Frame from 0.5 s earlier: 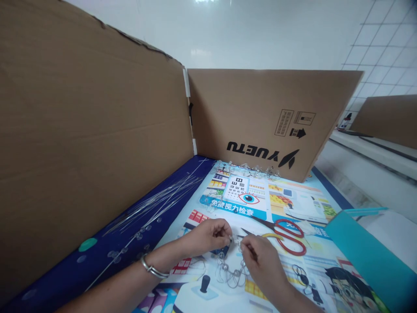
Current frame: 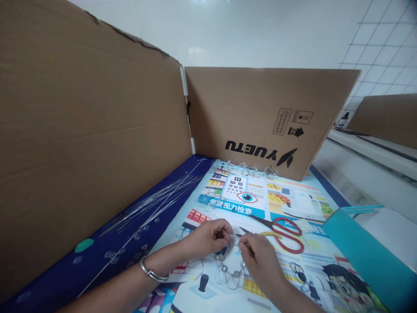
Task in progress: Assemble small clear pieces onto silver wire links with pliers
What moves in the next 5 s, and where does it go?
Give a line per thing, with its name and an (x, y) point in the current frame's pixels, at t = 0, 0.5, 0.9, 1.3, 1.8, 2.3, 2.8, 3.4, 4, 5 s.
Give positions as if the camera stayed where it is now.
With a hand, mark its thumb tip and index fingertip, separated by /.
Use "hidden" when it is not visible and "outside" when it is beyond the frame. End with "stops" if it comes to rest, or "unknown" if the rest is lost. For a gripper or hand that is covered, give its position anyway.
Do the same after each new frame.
left hand: (228, 243)/(232, 238) (227, 239)/(230, 236) (225, 236)/(227, 238) (225, 235)/(228, 238) (229, 236)/(229, 239) (226, 238)/(227, 242) (224, 238)/(225, 240) (226, 229)/(222, 234) (227, 239)/(225, 241) (227, 243)/(231, 239)
right hand: (244, 244)/(243, 249) (247, 243)/(245, 248) (246, 245)/(245, 247) (245, 242)/(240, 241) (246, 240)/(242, 246) (245, 241)/(245, 249) (244, 238)/(245, 244) (252, 233)/(250, 236) (245, 240)/(244, 242) (243, 236)/(240, 240)

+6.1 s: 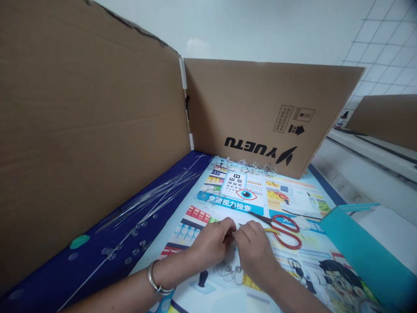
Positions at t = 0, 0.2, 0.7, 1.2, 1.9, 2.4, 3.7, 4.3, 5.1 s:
silver wire link chain with clear beads: (231, 265) (232, 263) (232, 257) (232, 260) (233, 258) (232, 247) stops
left hand: (228, 238)/(233, 235) (227, 237)/(234, 231) (225, 232)/(230, 228) (226, 233)/(231, 231) (226, 235)/(233, 234) (221, 225)/(222, 226) (221, 228)/(222, 230) (223, 227)/(221, 229) (225, 227)/(220, 231)
right hand: (241, 238)/(236, 243) (241, 233)/(236, 238) (242, 230)/(240, 237) (242, 232)/(240, 240) (240, 229)/(240, 237) (250, 230)/(247, 233) (244, 231)/(242, 232) stops

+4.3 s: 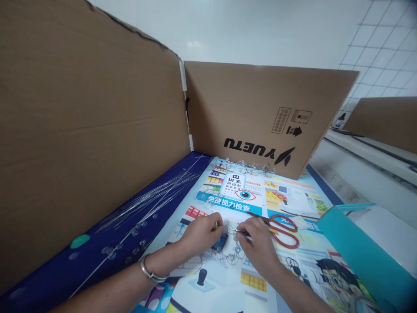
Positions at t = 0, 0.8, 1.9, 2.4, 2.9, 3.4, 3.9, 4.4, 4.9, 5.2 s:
silver wire link chain with clear beads: (229, 250) (229, 249) (226, 251) (228, 246) (237, 251) (236, 251) (239, 251) (235, 249) stops
left hand: (221, 227)/(220, 229) (224, 227)/(219, 231) (190, 257)/(190, 260) (211, 238)/(212, 243) (238, 233)/(237, 233) (237, 233)/(236, 237) (240, 236)/(236, 239) (239, 228)/(237, 234) (236, 231)/(237, 237) (237, 232)/(236, 237)
right hand: (241, 234)/(239, 231) (244, 232)/(240, 232) (240, 239)/(236, 238) (239, 246)/(235, 245) (247, 234)/(243, 238) (244, 237)/(244, 240) stops

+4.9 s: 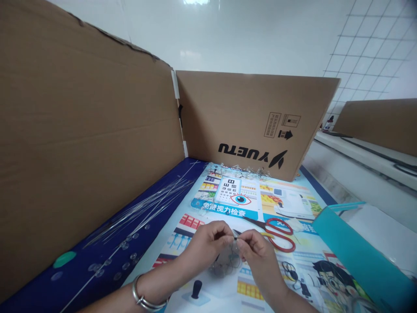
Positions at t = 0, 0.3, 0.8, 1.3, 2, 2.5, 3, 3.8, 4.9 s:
left hand: (231, 238)/(231, 243) (231, 238)/(230, 244) (232, 239)/(229, 246) (234, 238)/(230, 245) (232, 237)/(231, 243) (231, 238)/(232, 244) (231, 240)/(233, 243) (225, 225)/(224, 229) (226, 228)/(225, 234)

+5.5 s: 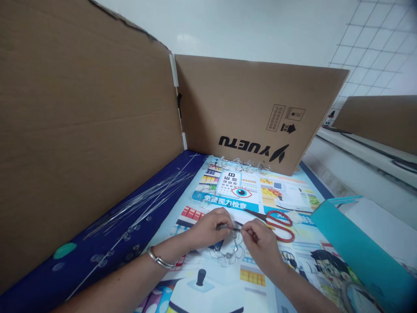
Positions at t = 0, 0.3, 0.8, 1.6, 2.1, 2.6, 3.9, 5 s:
silver wire link chain with clear beads: (229, 248) (228, 248) (231, 250) (232, 254) stops
left hand: (229, 230)/(232, 233) (227, 229)/(229, 233) (227, 229)/(228, 233) (224, 234)/(226, 239) (226, 238)/(228, 242) (227, 239)/(228, 244) (228, 238)/(231, 241) (223, 239)/(230, 237)
right hand: (246, 231)/(245, 235) (246, 231)/(245, 235) (246, 231)/(245, 235) (244, 232)/(242, 237) (242, 234)/(239, 238) (241, 236)/(240, 243) (242, 234)/(239, 242) (241, 231)/(238, 237)

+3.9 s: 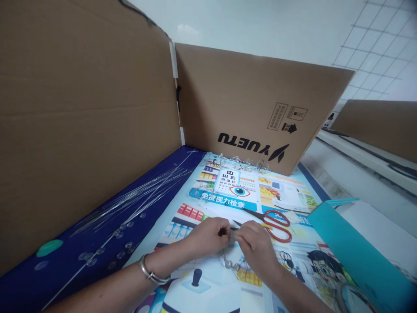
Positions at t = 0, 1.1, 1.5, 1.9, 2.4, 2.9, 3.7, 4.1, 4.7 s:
silver wire link chain with clear beads: (231, 256) (229, 257) (229, 258) (229, 259) (230, 256) (229, 257) (226, 250) stops
yellow-handled pliers: (238, 223) (238, 223) (238, 223) (238, 223) (238, 223) (238, 223) (247, 232) (250, 226) (244, 238)
left hand: (226, 237)/(228, 240) (221, 238)/(228, 236) (225, 238)/(229, 238) (232, 238)/(230, 241) (231, 235)/(233, 230) (231, 233)/(233, 233) (226, 228)/(228, 227) (228, 227)/(229, 227) (229, 229)/(230, 230)
right hand: (240, 234)/(237, 242) (240, 231)/(236, 236) (239, 233)/(233, 235) (237, 235)/(231, 235) (237, 234)/(232, 237) (236, 237)/(234, 237) (258, 245)/(255, 236) (256, 238)/(255, 237) (247, 244)/(251, 240)

